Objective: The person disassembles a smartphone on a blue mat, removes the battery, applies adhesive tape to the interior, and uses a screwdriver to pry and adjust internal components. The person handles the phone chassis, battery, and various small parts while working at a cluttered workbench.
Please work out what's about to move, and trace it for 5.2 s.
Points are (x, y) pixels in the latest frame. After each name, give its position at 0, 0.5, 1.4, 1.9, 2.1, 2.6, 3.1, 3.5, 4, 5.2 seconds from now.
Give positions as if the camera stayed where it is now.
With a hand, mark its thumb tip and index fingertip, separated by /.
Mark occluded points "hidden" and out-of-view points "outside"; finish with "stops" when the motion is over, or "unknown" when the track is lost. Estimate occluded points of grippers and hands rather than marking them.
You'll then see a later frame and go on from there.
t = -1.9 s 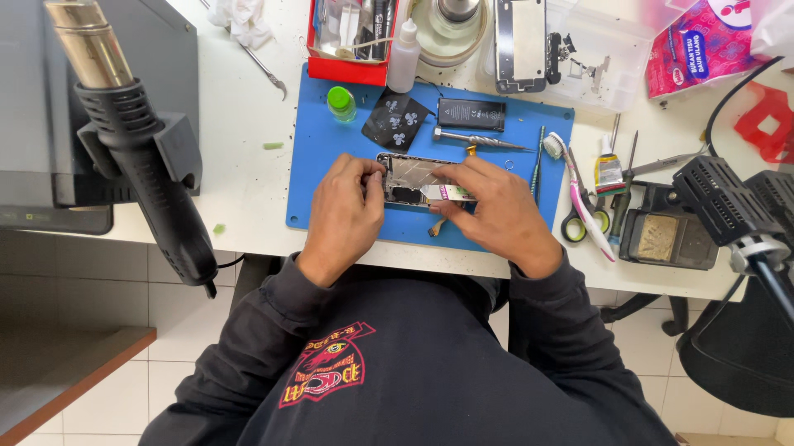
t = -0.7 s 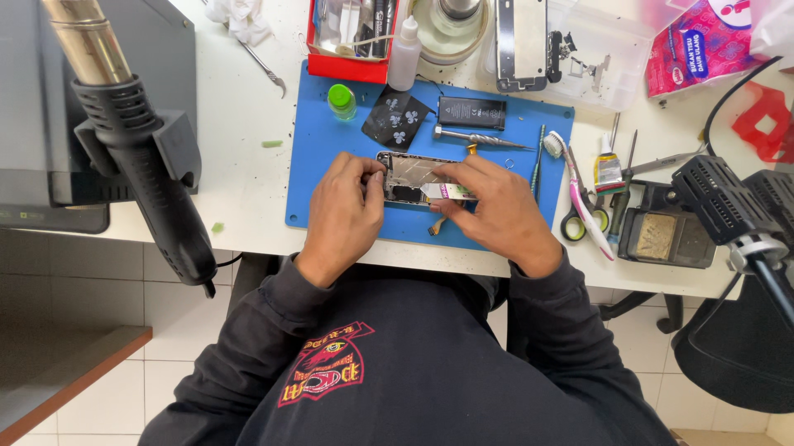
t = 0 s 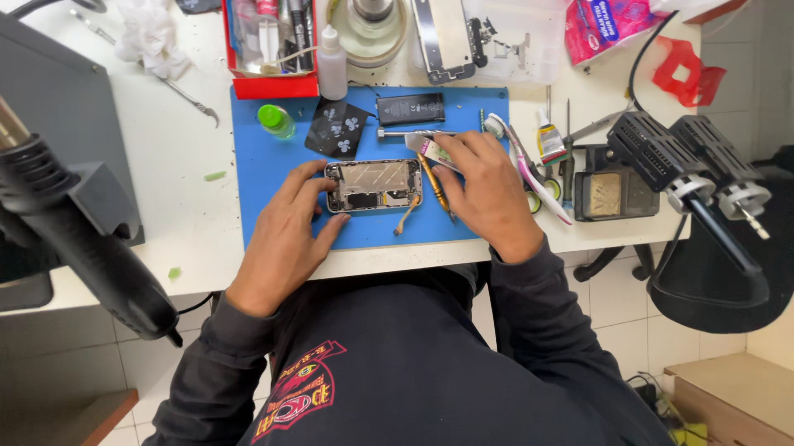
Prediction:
open smartphone chassis: (373, 185) (373, 183) (374, 185) (382, 184) (384, 181) (384, 173) stops
flat metal pry blade with label: (434, 151) (449, 159) (443, 165) stops
green metal tweezers: (483, 121) (483, 121) (483, 121) (459, 210) (407, 238) (390, 237) (390, 234) (388, 239) (390, 240) (384, 233)
left hand: (343, 216)/(332, 189) (344, 210)/(333, 191) (348, 213)/(335, 190) (362, 217)/(342, 199) (366, 215)/(345, 197) (366, 209)/(344, 194) stops
right hand: (437, 167)/(434, 139) (482, 175)/(488, 154) (483, 187)/(497, 145) (427, 204)/(438, 191) (381, 219)/(382, 207) (370, 214)/(369, 201) (368, 213)/(367, 201) (365, 216)/(364, 205) (369, 216)/(366, 205) (364, 210)/(363, 198)

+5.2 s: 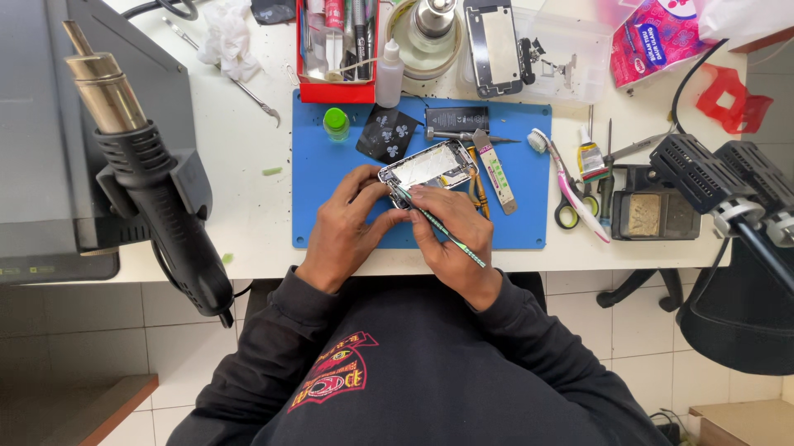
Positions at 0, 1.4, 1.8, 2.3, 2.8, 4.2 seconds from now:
green metal tweezers: (442, 228) (438, 235) (441, 230) (444, 227) (464, 237) (456, 244)
right hand: (412, 210)/(412, 199) (408, 209)/(410, 197) (411, 205)/(415, 194) (414, 203)/(418, 194) (434, 216)/(435, 208) (429, 223)/(426, 218)

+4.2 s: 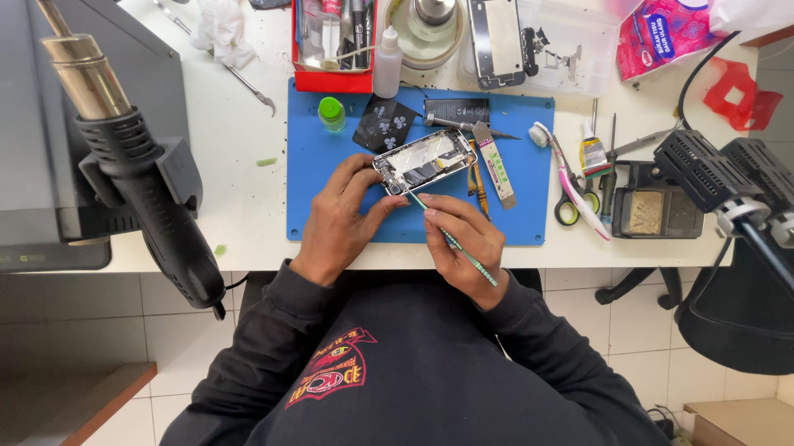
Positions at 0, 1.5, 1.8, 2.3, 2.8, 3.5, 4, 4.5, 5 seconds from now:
open smartphone chassis: (424, 162) (428, 165) (428, 165) (429, 167) (430, 167) (431, 172) (448, 162) (448, 162) (449, 155)
green metal tweezers: (454, 240) (466, 235) (457, 239) (453, 245) (506, 233) (594, 174) (622, 164) (641, 158) (486, 214)
left hand: (405, 197)/(380, 179) (407, 201)/(398, 180) (408, 201)/(398, 179) (408, 203)/(398, 180) (412, 202)/(400, 179) (418, 218)/(409, 185) (511, 205)/(515, 175) (550, 204)/(557, 178) (399, 138)/(426, 129)
right hand: (427, 219)/(423, 213) (435, 223)/(441, 209) (422, 221)/(428, 212) (421, 226)/(424, 219) (475, 213)/(478, 205) (579, 143)/(583, 136) (613, 130)/(616, 126) (618, 122)/(621, 122) (452, 210)/(454, 198)

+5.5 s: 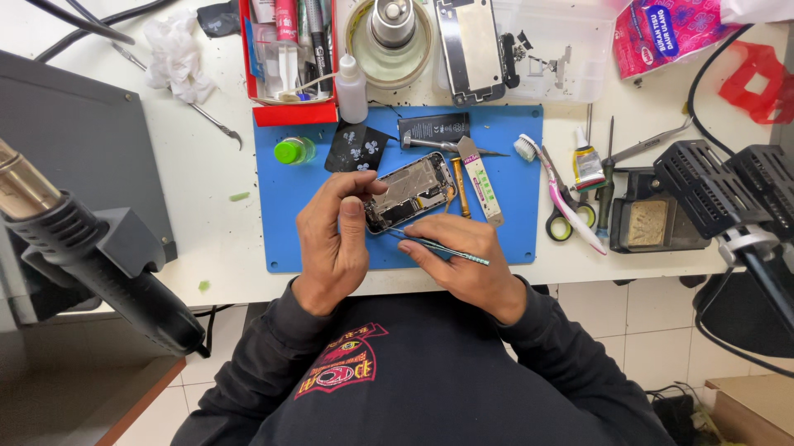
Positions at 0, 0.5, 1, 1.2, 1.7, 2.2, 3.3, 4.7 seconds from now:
open smartphone chassis: (408, 193) (413, 192) (454, 188) (454, 188) (454, 188) (454, 188) (399, 193) (405, 190)
green metal tweezers: (440, 247) (446, 247) (610, 194) (650, 164) (627, 153) (581, 211) (457, 208) (438, 192)
tiny black phone component: hidden (380, 230) (522, 135) (583, 100) (597, 80) stops
left hand: (348, 201)/(374, 177) (354, 194)/(378, 171) (477, 169)/(494, 134) (544, 190)/(548, 161) (553, 208)/(552, 170) (494, 193)/(509, 162) (359, 218)/(360, 195) (384, 223)/(371, 213)
right hand: (402, 243)/(404, 235) (412, 241)/(414, 239) (580, 163)/(579, 168) (632, 128)/(632, 132) (612, 124)/(622, 120) (547, 193)/(557, 186) (432, 208)/(428, 199) (439, 192)/(418, 196)

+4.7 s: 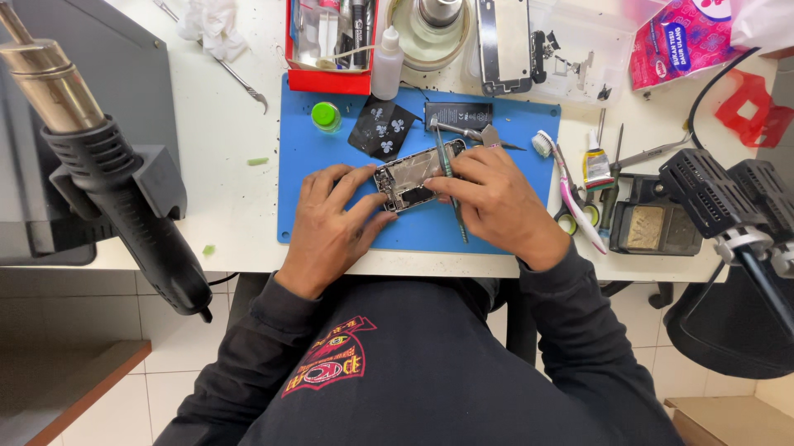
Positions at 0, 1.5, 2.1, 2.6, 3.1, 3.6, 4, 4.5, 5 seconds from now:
green metal tweezers: (450, 183) (464, 179) (483, 171) (470, 192) (462, 205) (469, 205) (475, 199) (425, 183) (358, 180)
phone logic board: (418, 195) (419, 182) (430, 171) (415, 186) (411, 196) (432, 191) (432, 177) (368, 182) (308, 182)
left hand: (396, 208)/(384, 197) (394, 209)/(375, 197) (395, 210)/(376, 197) (391, 208)/(374, 181) (387, 195)/(388, 162) (394, 191)/(391, 148) (390, 196)/(381, 155) (345, 199)/(351, 217) (337, 219)/(352, 237)
right hand: (451, 183)/(431, 185) (450, 176)/(439, 181) (460, 170)/(464, 169) (442, 191)/(447, 188) (434, 210)/(436, 202) (442, 206)/(445, 200) (447, 201)/(452, 193) (411, 189)/(404, 192) (360, 179)/(345, 180)

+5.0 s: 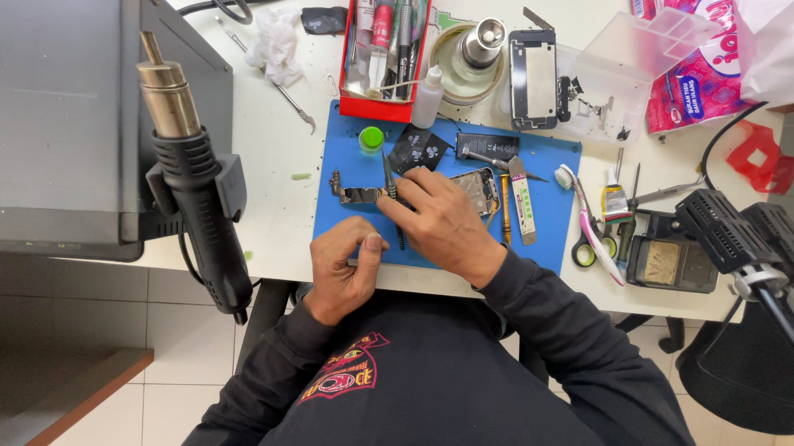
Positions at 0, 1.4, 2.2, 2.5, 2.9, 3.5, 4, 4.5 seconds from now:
open smartphone chassis: (462, 196) (448, 206) (444, 200) (441, 197) (437, 197) (440, 211) (443, 229) (450, 226)
green metal tweezers: (393, 198) (455, 198) (505, 210) (505, 213) (504, 209) (508, 206) (510, 221) (557, 186)
phone logic board: (359, 195) (385, 198) stops
left hand: (377, 231)/(387, 249) (409, 227)/(406, 211) (412, 188)/(421, 165) (405, 186)/(414, 163) (401, 191)/(407, 169) (423, 228)/(408, 179) (431, 256)/(423, 192) (439, 252)/(422, 193)
right hand: (395, 198)/(381, 197) (440, 227)/(438, 195) (485, 212)/(486, 188) (488, 212)/(484, 192) (486, 211)/(485, 191) (488, 207)/(489, 191) (502, 221)/(491, 209) (544, 212)/(532, 198)

